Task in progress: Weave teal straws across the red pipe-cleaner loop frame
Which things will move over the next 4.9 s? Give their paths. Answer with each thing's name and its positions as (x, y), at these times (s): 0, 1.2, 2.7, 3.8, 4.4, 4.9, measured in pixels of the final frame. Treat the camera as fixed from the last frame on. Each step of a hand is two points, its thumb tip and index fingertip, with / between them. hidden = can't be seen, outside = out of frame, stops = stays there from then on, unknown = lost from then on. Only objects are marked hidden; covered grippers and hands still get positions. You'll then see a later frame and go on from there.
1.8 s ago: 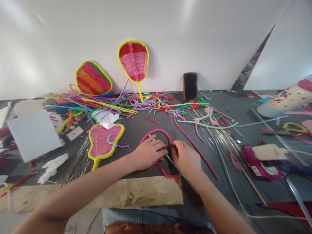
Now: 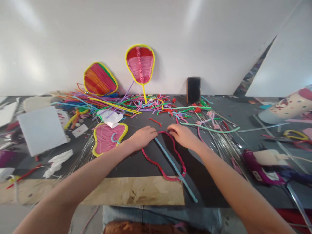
red pipe-cleaner loop frame with teal stem: (165, 155) (167, 151) (171, 150) (170, 160) (169, 159) (175, 140)
left hand: (152, 136)/(157, 137) (163, 131)/(164, 133) (174, 129)/(173, 129) (165, 136)/(168, 139) (172, 134)/(174, 136) (177, 140)/(174, 138)
right hand: (171, 132)/(168, 131) (181, 147)/(181, 148) (177, 147)/(177, 143) (179, 139)/(177, 142) (182, 134)/(177, 132) (192, 127)/(187, 125)

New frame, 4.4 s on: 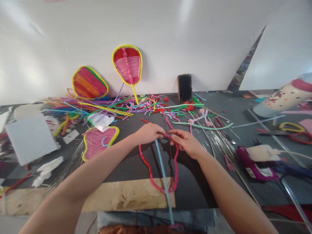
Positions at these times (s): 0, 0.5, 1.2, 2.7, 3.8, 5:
red pipe-cleaner loop frame with teal stem: (160, 161) (164, 142) (160, 144) (153, 134) (157, 137) (154, 131)
left hand: (163, 135)/(165, 137) (165, 141)/(163, 140) (164, 169)/(162, 161) (157, 156)/(153, 155) (157, 160)/(152, 160) (152, 151)/(149, 154)
right hand: (171, 135)/(168, 132) (181, 127)/(177, 125) (172, 147)/(169, 149) (173, 132)/(173, 135) (178, 129)/(173, 125) (171, 137)/(162, 133)

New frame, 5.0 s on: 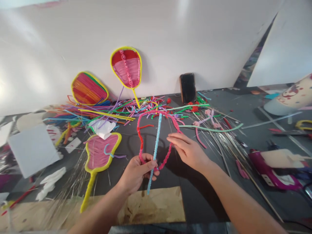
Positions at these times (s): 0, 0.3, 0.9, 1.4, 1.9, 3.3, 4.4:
red pipe-cleaner loop frame with teal stem: (157, 138) (157, 138) (154, 136) (159, 140) (158, 144) (154, 140) (159, 141)
left hand: (157, 161)/(153, 163) (156, 158)/(152, 161) (157, 159)/(153, 160) (145, 151)/(148, 148) (146, 152)/(146, 152) (147, 152)/(144, 152) (149, 153)/(148, 154)
right hand: (176, 145)/(167, 141) (178, 144)/(171, 146) (180, 135)/(174, 133) (177, 140)/(175, 142) (176, 145)/(173, 141) (172, 146)/(169, 144) (176, 142)/(175, 138)

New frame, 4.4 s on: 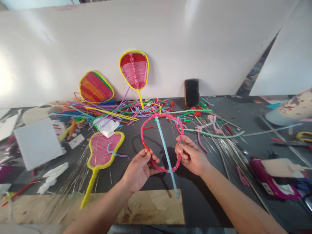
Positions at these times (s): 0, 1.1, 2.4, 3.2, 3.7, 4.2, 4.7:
red pipe-cleaner loop frame with teal stem: (162, 142) (164, 152) (164, 144) (169, 156) (160, 169) (160, 169) (161, 164)
left hand: (152, 154)/(151, 154) (152, 152)/(154, 152) (174, 158)/(179, 166) (168, 142)/(172, 135) (160, 144)/(162, 143) (159, 138)/(162, 142) (168, 182)/(169, 156)
right hand: (179, 144)/(178, 140) (183, 138)/(182, 141) (181, 141)/(181, 148) (185, 140)/(185, 144) (174, 147)/(170, 145) (174, 149)/(170, 147) (175, 149)/(172, 143)

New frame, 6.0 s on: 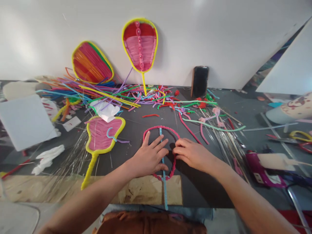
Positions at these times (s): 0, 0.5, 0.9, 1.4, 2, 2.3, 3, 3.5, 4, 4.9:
red pipe-cleaner loop frame with teal stem: (161, 151) (161, 151) (162, 151) (163, 151) (163, 152) (163, 151) (163, 152) (163, 150) (162, 150) (171, 137)
left hand: (169, 169)/(167, 153) (168, 168)/(177, 157) (168, 167)/(175, 159) (169, 168)/(175, 158) (169, 169)/(174, 152) (170, 169)/(173, 150) (171, 169)/(171, 147) (168, 160)/(171, 146) (168, 160)/(171, 146) (140, 126)/(136, 119)
right hand: (177, 155)/(174, 155) (187, 152)/(182, 149) (184, 150)/(176, 149) (185, 150)/(178, 151) (183, 153)/(177, 152) (179, 138)/(176, 132) (177, 130)/(173, 126) (185, 159)/(174, 160) (188, 160)/(175, 160) (177, 169)/(178, 178)

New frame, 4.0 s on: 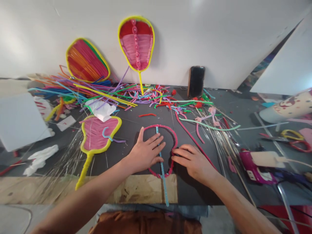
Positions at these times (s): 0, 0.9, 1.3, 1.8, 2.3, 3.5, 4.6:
red pipe-cleaner loop frame with teal stem: (159, 150) (167, 137) (141, 105) (154, 115) (155, 116) (156, 116) (154, 115)
left hand: (164, 159)/(168, 146) (136, 126)/(132, 119) (154, 137)/(157, 136) (158, 142)/(159, 141) (159, 141)/(160, 142) (157, 142)/(160, 143) (156, 143)/(153, 142)
right hand: (184, 159)/(172, 159) (173, 168)/(174, 177) (150, 146)/(152, 152) (167, 128)/(165, 126) (166, 130)/(165, 127) (163, 135)/(164, 137) (164, 133)/(161, 133)

